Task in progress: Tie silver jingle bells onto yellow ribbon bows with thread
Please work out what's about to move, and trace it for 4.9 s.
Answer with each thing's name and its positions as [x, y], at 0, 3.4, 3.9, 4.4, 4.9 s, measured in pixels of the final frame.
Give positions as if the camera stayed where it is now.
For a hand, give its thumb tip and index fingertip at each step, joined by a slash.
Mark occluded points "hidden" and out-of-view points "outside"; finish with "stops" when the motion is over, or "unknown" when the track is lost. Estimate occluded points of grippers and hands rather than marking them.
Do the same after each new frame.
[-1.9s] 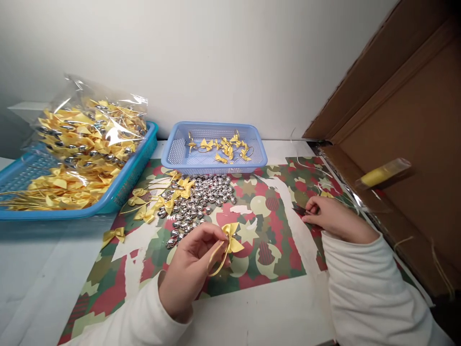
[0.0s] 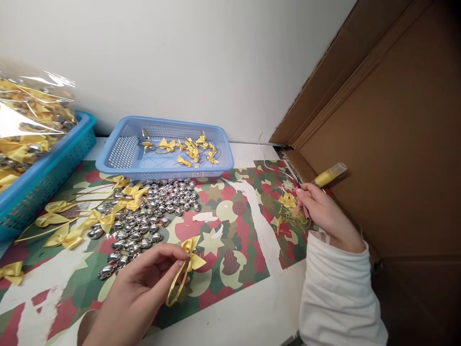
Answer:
yellow ribbon bow with gold loop: [190, 256] hidden hidden hidden [128, 237]
pink thread snips: [301, 188] [344, 198] [338, 201] [226, 302] [266, 227]
right hand: [294, 187]/[296, 195] [327, 205]/[324, 199] [325, 217]/[319, 199] [218, 276]/[199, 319] [272, 204]/[259, 205]

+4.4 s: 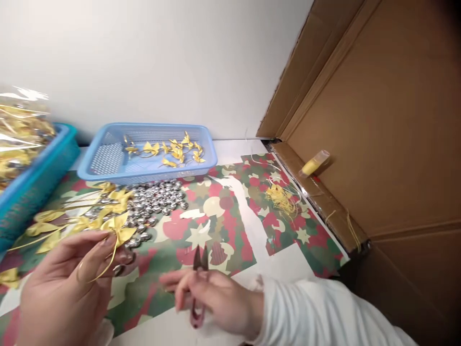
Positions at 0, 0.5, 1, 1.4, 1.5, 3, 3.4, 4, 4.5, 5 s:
yellow ribbon bow with gold loop: hidden [107, 237] [118, 239] [120, 243] [120, 242] [167, 264] [169, 262] [170, 262] [164, 261] [171, 264]
pink thread snips: [199, 286] [251, 216] [229, 212] [221, 199] [218, 198] [190, 250] [190, 250] [191, 247] [195, 245] [189, 250]
right hand: [198, 265]/[186, 307] [256, 195]/[246, 198] [228, 194]/[221, 205] [226, 182]/[219, 189] [224, 179]/[219, 188] [188, 249]/[199, 253] [189, 249]/[200, 254] [189, 246]/[203, 255] [195, 245]/[203, 246] [187, 256]/[196, 247]

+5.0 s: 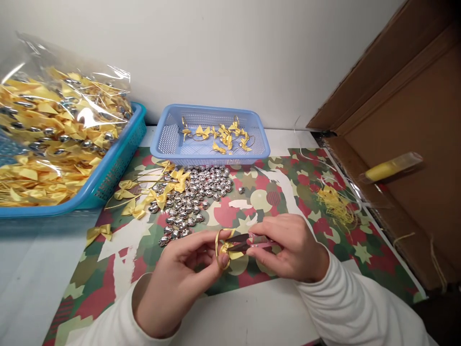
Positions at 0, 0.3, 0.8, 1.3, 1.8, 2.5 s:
yellow ribbon bow with gold loop: [228, 250] [228, 250] [229, 252] [225, 245] [219, 231] [170, 183]
pink thread snips: [247, 241] [247, 242] [243, 245] [266, 223] [270, 197] [262, 200]
left hand: [229, 255]/[232, 235] [228, 254]/[233, 236] [227, 255]/[234, 242] [226, 251]/[221, 250] [221, 235]/[211, 234] [172, 202]/[172, 201]
right hand: [248, 247]/[251, 240] [247, 249]/[251, 238] [249, 250]/[249, 243] [262, 226]/[265, 221] [268, 197]/[266, 210] [260, 199]/[264, 202]

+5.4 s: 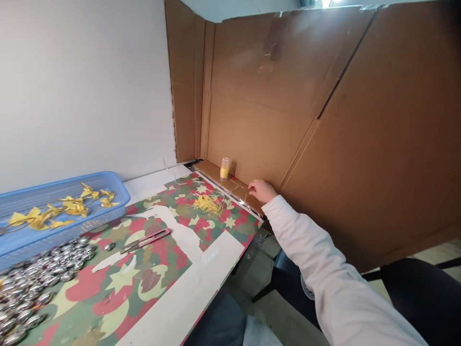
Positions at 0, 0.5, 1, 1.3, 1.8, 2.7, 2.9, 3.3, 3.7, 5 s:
right hand: [246, 190]/[247, 187] [247, 184]/[247, 187] [162, 261]/[166, 261] [127, 289]/[132, 292] [136, 284]/[143, 287] [252, 183]/[250, 187] [251, 182]/[249, 186] [248, 184]/[247, 188] [243, 186]/[242, 191] [243, 178]/[241, 177]

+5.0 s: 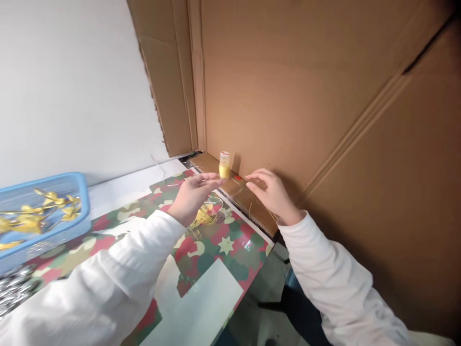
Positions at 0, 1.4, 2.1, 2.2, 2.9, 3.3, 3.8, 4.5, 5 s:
spool of yellow thread: [224, 167] outside outside outside outside outside outside [67, 179] [120, 162]

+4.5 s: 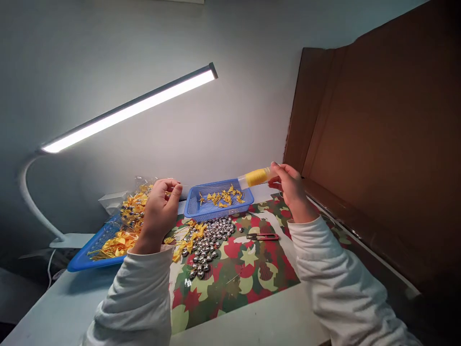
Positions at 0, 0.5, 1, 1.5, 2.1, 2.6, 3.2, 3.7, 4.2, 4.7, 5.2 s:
spool of yellow thread: [257, 177] [275, 172] [246, 180] [240, 189] [275, 173] [309, 168] [253, 177] [258, 180] [314, 171] [260, 168] [236, 186]
left hand: [181, 185]/[181, 188] [163, 182]/[164, 186] [150, 180]/[148, 185] [211, 194]/[201, 210] [151, 185]/[140, 202] [67, 211]/[56, 225] [200, 190]/[209, 182] [186, 186]/[178, 205] [74, 199]/[76, 220] [190, 183]/[197, 182] [212, 192]/[203, 210]
right hand: [270, 161]/[274, 171] [292, 153]/[291, 165] [262, 166]/[264, 174] [255, 170]/[258, 177] [287, 155]/[288, 169] [326, 162]/[324, 169] [272, 159]/[272, 171] [275, 159]/[277, 171] [335, 164]/[332, 172] [280, 155]/[282, 168] [255, 170]/[259, 177]

